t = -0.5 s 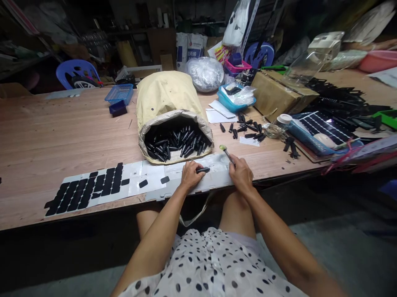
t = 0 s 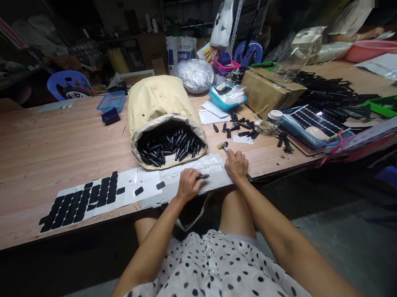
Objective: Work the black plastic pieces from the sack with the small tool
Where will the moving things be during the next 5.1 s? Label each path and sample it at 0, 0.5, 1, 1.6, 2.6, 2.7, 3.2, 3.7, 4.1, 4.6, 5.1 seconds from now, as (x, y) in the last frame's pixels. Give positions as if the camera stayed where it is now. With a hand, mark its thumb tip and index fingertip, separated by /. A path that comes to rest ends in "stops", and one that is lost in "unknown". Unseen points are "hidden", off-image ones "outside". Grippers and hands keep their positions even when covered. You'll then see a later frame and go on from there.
small yellow-tipped hammer: (226, 151) (227, 151) (226, 151) (225, 150) (210, 172) (212, 172) (204, 175) (226, 153) (224, 153) stops
black plastic piece: hidden hidden hidden (165, 160) (196, 170) (197, 170) (195, 171) (199, 172) (202, 211) hidden hidden
left hand: (203, 182)/(203, 180) (180, 212)/(184, 203) (167, 160)/(167, 162) (166, 163)/(166, 157) (197, 173)/(198, 170) (197, 172)/(198, 170) (198, 173)/(199, 171) (199, 172)/(200, 171) (202, 212)/(204, 209) (190, 210)/(192, 211) (162, 164)/(166, 164)
right hand: (229, 157)/(228, 151) (228, 158)/(228, 151) (228, 158)/(227, 152) (227, 158)/(226, 152) (216, 180)/(209, 171) (216, 181)/(208, 172) (212, 182)/(204, 174) (230, 158)/(227, 154) (228, 158)/(227, 154) stops

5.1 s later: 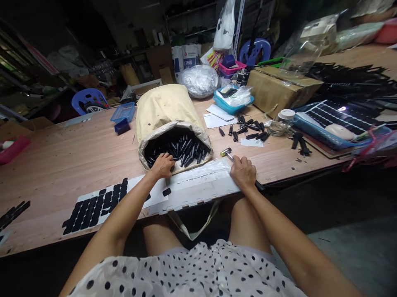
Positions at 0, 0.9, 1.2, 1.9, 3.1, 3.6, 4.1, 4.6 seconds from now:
small yellow-tipped hammer: (230, 157) (230, 156) (226, 172) (214, 182) (239, 156) stops
black plastic piece: hidden hidden hidden hidden hidden hidden (161, 163) (205, 177)
left hand: (169, 170)/(173, 170) (207, 179)/(207, 176) (209, 179)/(209, 176) (210, 179)/(207, 169) (190, 217)/(192, 211) (175, 174)/(175, 178) (166, 164)/(164, 166) (206, 180)/(206, 177)
right hand: (234, 164)/(233, 158) (235, 163)/(232, 156) (231, 178)/(224, 169) (221, 188)/(213, 180) (241, 162)/(241, 158) stops

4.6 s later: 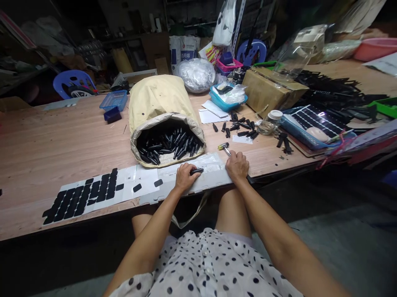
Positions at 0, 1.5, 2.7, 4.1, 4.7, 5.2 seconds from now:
black plastic piece: hidden hidden hidden (156, 160) (172, 160) (197, 169)

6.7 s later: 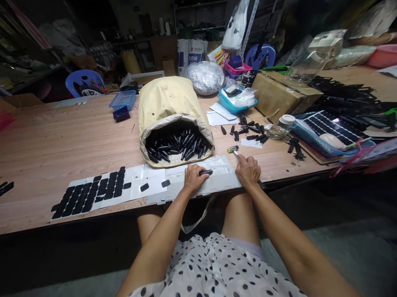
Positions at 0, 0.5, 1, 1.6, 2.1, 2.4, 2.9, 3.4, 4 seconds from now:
small yellow-tipped hammer: (236, 154) (237, 154) (238, 154) (236, 154) (236, 154) (236, 154) (235, 154) (231, 163) (218, 175)
black plastic piece: (205, 172) (202, 212) hidden hidden hidden hidden hidden hidden hidden
black plastic piece: hidden hidden hidden hidden hidden (163, 148) (205, 172) stops
left hand: (206, 174)/(207, 172) (202, 214)/(203, 212) unknown
right hand: (239, 161)/(237, 156) (239, 162)/(238, 156) (239, 161)/(239, 156) (239, 162)/(238, 156) (238, 162)/(238, 156) (238, 161)/(238, 156) (237, 161)/(237, 155) (234, 170)/(229, 162) (223, 182)/(216, 172)

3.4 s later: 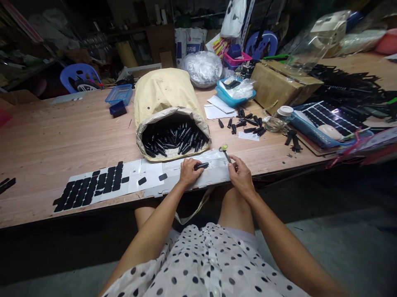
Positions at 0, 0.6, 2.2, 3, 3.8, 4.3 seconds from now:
small yellow-tipped hammer: (228, 157) (215, 169) (232, 148) (232, 149) (231, 149) (217, 164)
left hand: (201, 169)/(202, 166) (203, 169)/(204, 166) (183, 201)/(184, 196) (159, 150)/(165, 152) (201, 167)/(202, 163) (203, 168)/(204, 165)
right hand: (230, 164)/(226, 155) (220, 176)/(213, 166) (234, 156)/(234, 150) (233, 157)/(233, 151) (234, 156)/(232, 150) (222, 170)/(216, 163)

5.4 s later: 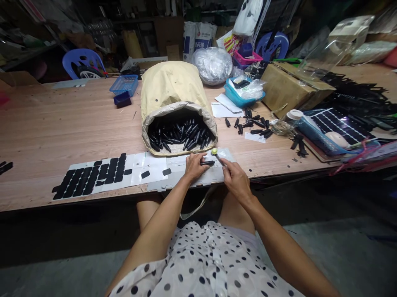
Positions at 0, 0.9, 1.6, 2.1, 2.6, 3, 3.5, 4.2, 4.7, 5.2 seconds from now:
small yellow-tipped hammer: (220, 159) (234, 149) (234, 150) (233, 149) (232, 149) (233, 153) (218, 169) (234, 151) (232, 148) (233, 147)
black plastic piece: (208, 163) (199, 198) hidden hidden hidden hidden hidden hidden hidden hidden
black plastic piece: hidden hidden hidden hidden (204, 165) (205, 165) (205, 165) (207, 164) (210, 172) hidden
left hand: (207, 166)/(207, 155) (196, 202)/(199, 199) (190, 200)/(189, 200) (167, 148)/(163, 148) (204, 167)/(204, 165) (205, 168)/(206, 165) (206, 168)/(207, 165) (207, 168)/(207, 166) (209, 176)/(210, 173) (183, 200)/(182, 198)
right hand: (224, 167)/(218, 159) (237, 157)/(235, 150) (236, 157)/(236, 151) (235, 157)/(235, 151) (234, 157)/(234, 150) (237, 160)/(232, 153) (225, 176)/(218, 168) (238, 157)/(234, 151) (235, 154)/(234, 149) (235, 154)/(234, 149)

